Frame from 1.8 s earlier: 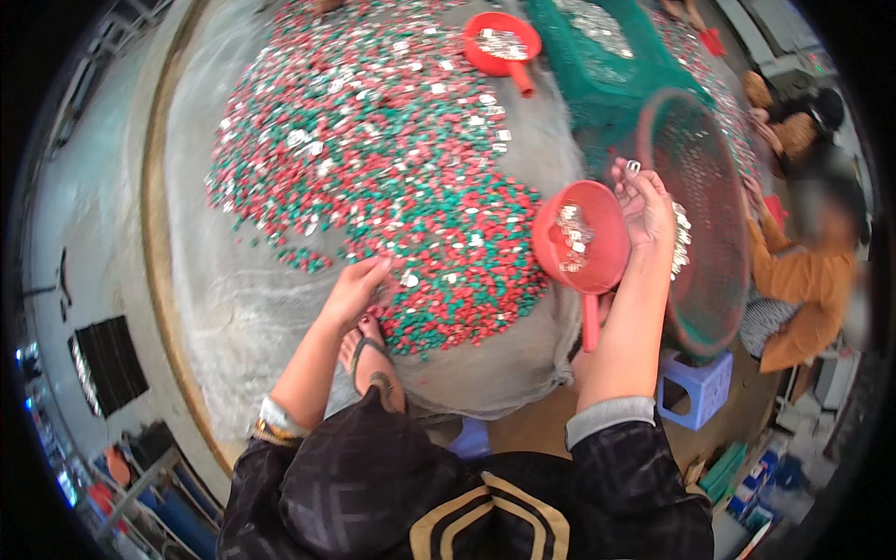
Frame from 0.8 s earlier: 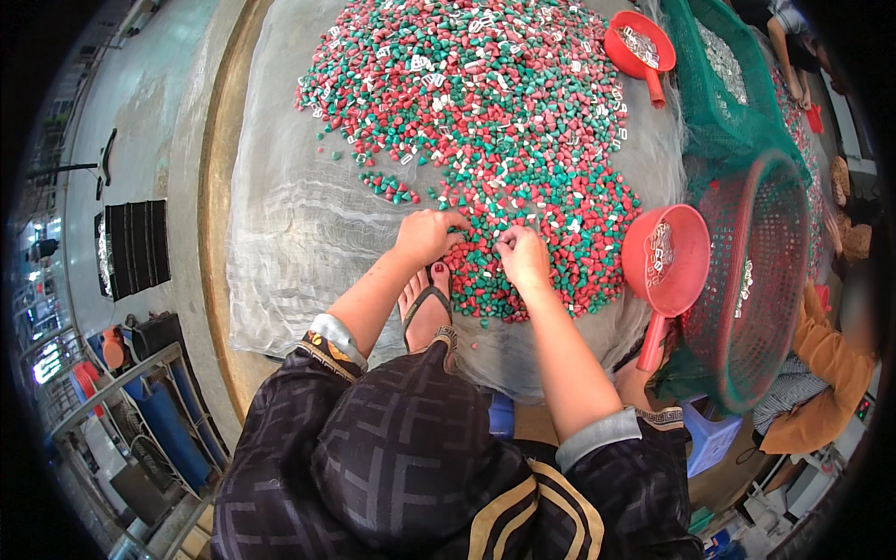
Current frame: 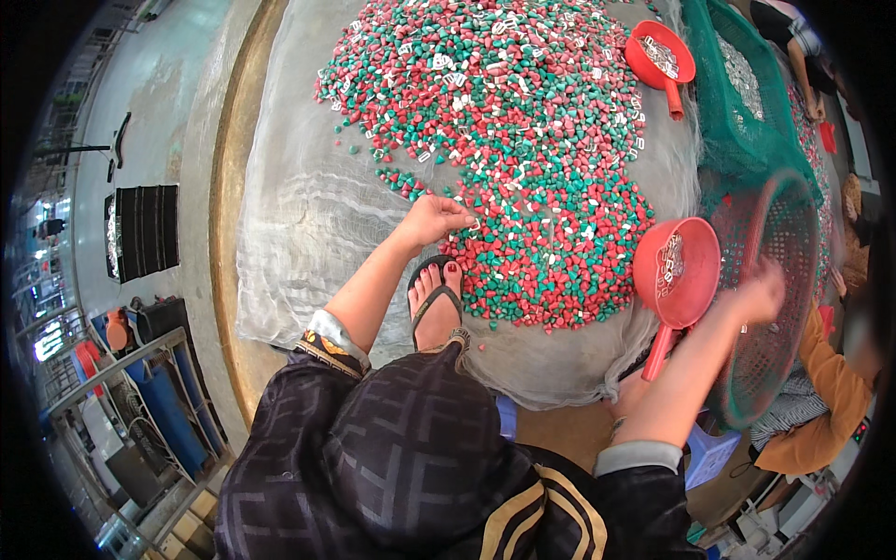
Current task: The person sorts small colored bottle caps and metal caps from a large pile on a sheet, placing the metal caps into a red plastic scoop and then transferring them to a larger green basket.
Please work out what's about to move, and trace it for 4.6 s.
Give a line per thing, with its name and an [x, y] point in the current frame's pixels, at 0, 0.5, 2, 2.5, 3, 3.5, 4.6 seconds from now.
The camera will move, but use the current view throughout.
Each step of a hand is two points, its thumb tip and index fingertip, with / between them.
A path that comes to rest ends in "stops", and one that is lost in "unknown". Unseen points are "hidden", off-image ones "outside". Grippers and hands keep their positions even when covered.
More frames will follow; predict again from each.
small silver metal buckle: [473, 224] hidden [486, 225] [493, 228] [486, 219] [493, 220] hidden
small silver metal buckle: hidden hidden [496, 221] [509, 255] hidden hidden hidden
left hand: [474, 221]/[466, 224] [453, 221]/[450, 211] [474, 223]/[475, 223] [484, 226]/[484, 225] [478, 219]/[477, 218] [486, 218]/[485, 219] [429, 152]/[427, 148]
right hand: [764, 263]/[765, 258] [482, 233]/[482, 230] [493, 235]/[493, 233] [529, 216]/[491, 233] [699, 230]/[690, 237] [708, 242]/[695, 237] [534, 189]/[515, 197]

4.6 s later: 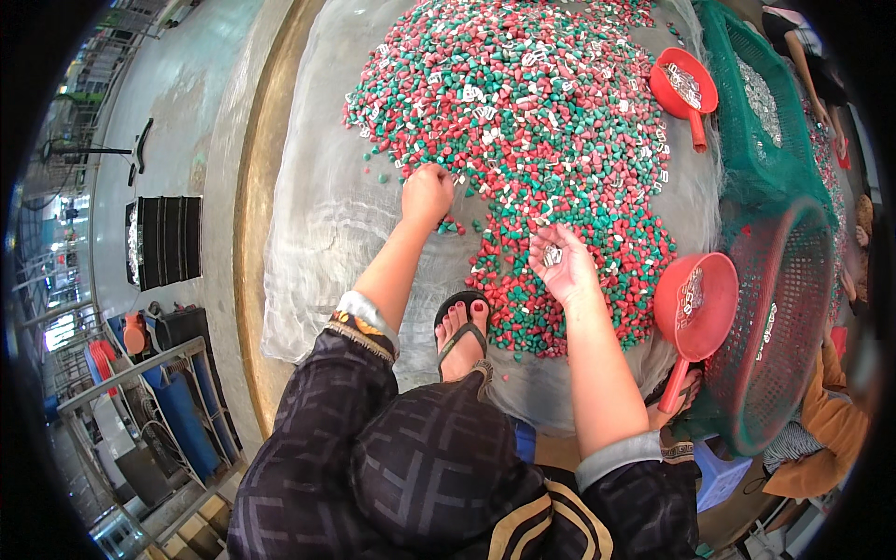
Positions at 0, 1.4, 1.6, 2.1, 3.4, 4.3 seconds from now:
left hand: [457, 184]/[455, 179] [490, 242]/[495, 221] [542, 290]/[558, 258] [519, 242]/[546, 228] [489, 233]/[493, 223] [502, 241]/[508, 225]
right hand: [560, 224]/[541, 231] [602, 277]/[608, 259] [601, 257]/[612, 238] [575, 270]/[585, 248] [680, 202]/[681, 202] [528, 253]/[534, 243]

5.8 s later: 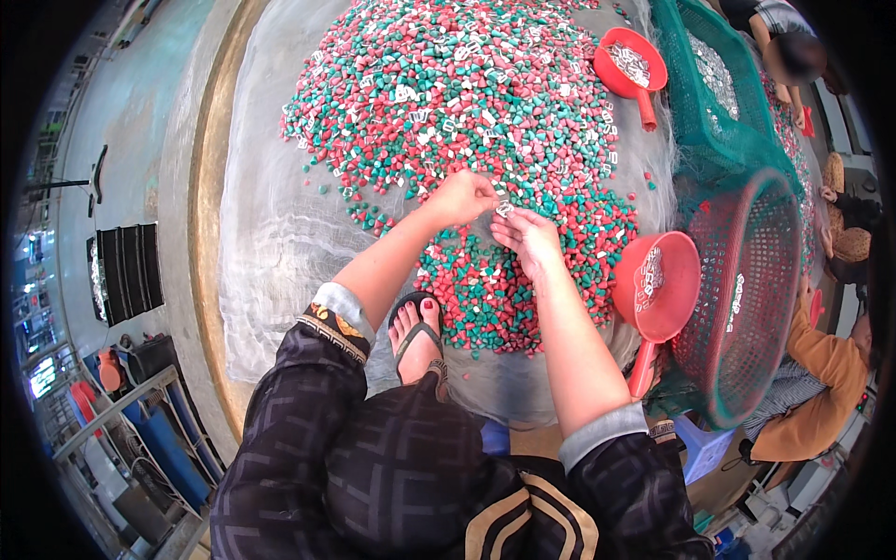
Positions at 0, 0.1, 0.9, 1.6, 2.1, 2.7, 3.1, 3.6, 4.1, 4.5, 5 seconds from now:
left hand: [493, 200]/[490, 197] [493, 208]/[490, 203] [498, 199]/[508, 197] [411, 132]/[417, 107] [464, 249]/[487, 226] [487, 238]/[486, 225] [422, 181]/[422, 176] [426, 193]/[427, 185] [464, 222]/[460, 221] [458, 220]/[457, 217] [447, 238]/[441, 235]
right hand: [510, 212]/[505, 210] [506, 210]/[501, 210] [521, 204]/[521, 201] [690, 262]/[699, 266] [595, 225]/[598, 218] [523, 243]/[527, 235] [519, 214]/[526, 197] [520, 214]/[526, 216] [520, 231]/[517, 230] [497, 235]/[502, 236] [493, 232]/[497, 233]

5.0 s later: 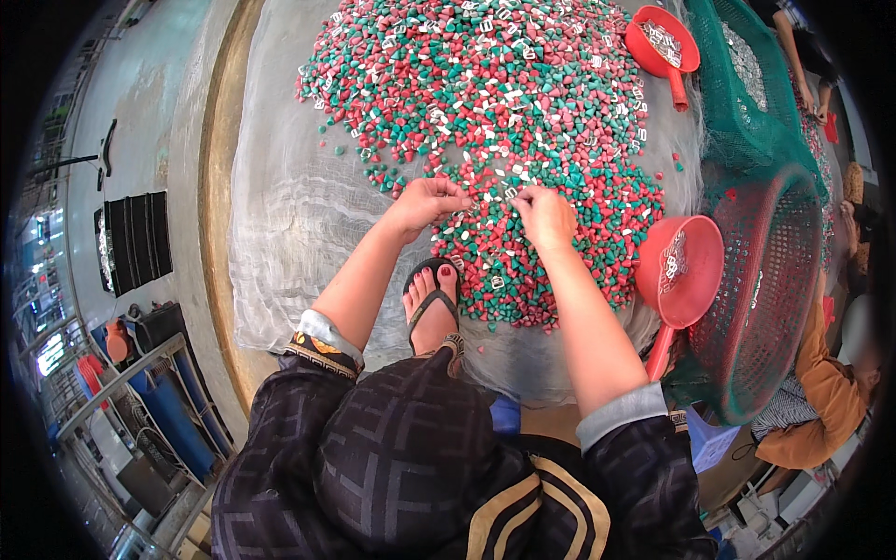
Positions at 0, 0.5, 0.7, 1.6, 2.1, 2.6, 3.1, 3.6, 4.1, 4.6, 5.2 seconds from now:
bunch of silver metal buckles: hidden hidden hidden [505, 229] [506, 227] [511, 224] [632, 249] [717, 273] hidden hidden hidden
small silver metal buckle: hidden [478, 204] [472, 199] [491, 190] [483, 190] hidden hidden hidden hidden hidden hidden
left hand: [469, 204]/[464, 201] [467, 200]/[467, 199] [459, 193]/[466, 197] [480, 185]/[486, 188] [471, 186]/[471, 187] [506, 226]/[515, 206] [508, 219]/[509, 200] [490, 211]/[486, 198] [593, 159]/[602, 140] [536, 139]/[534, 113] [453, 232]/[455, 221]
right hand: [517, 202]/[521, 203] [508, 199]/[507, 186] [513, 195]/[517, 193] [529, 196]/[496, 200] [529, 196]/[488, 197] [540, 191]/[510, 191] [586, 188]/[579, 198] [757, 281]/[736, 247] [711, 218]/[698, 213] [681, 207]/[674, 204] [511, 266]/[513, 260]

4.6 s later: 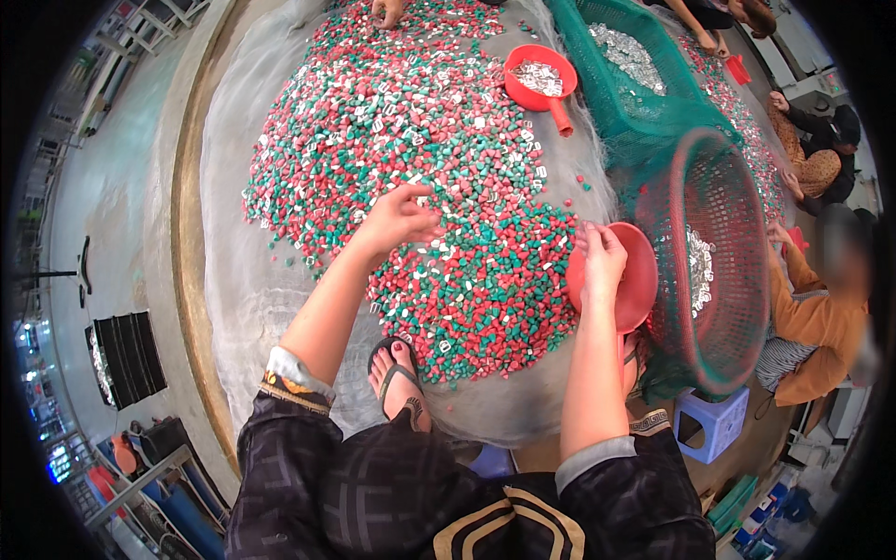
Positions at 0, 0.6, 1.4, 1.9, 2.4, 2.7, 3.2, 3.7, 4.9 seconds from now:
left hand: [434, 216]/[430, 192] [394, 313]/[394, 303] [383, 313]/[380, 307] [391, 299]/[384, 294] [398, 298]/[394, 296] [396, 297]/[393, 289] [385, 311]/[379, 306] [394, 292]/[399, 291] [390, 282]/[390, 283]
right hand: [587, 223]/[582, 222] [451, 329]/[452, 323] [453, 314]/[449, 321] [460, 309]/[451, 310] [458, 290]/[437, 302] [452, 288]/[431, 303] [463, 281]/[440, 293] [463, 280]/[439, 293] [443, 325]/[439, 318]

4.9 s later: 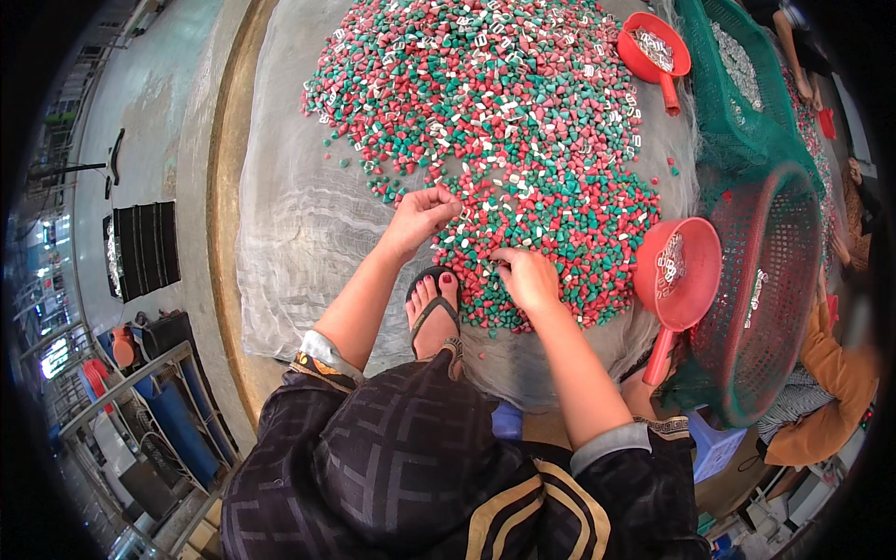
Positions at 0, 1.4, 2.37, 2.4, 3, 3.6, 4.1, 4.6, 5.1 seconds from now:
bunch of silver metal buckles: hidden [511, 249] hidden hidden [656, 232] [533, 249] [535, 249] [539, 244] [597, 231]
left hand: [459, 207]/[458, 207] [495, 247]/[497, 234] [470, 224]/[468, 217] [468, 221]/[466, 215] [466, 224]/[464, 214] [480, 215]/[482, 220] [469, 192]/[489, 220] [471, 209]/[483, 206] [454, 244]/[472, 219]
right hand: [500, 267]/[498, 258] [543, 218]/[501, 217] [693, 261]/[700, 240] [694, 262]/[701, 241] [656, 212]/[645, 195] [537, 211]/[505, 224] [547, 204]/[504, 221] [563, 204]/[515, 206] [603, 212]/[596, 192]

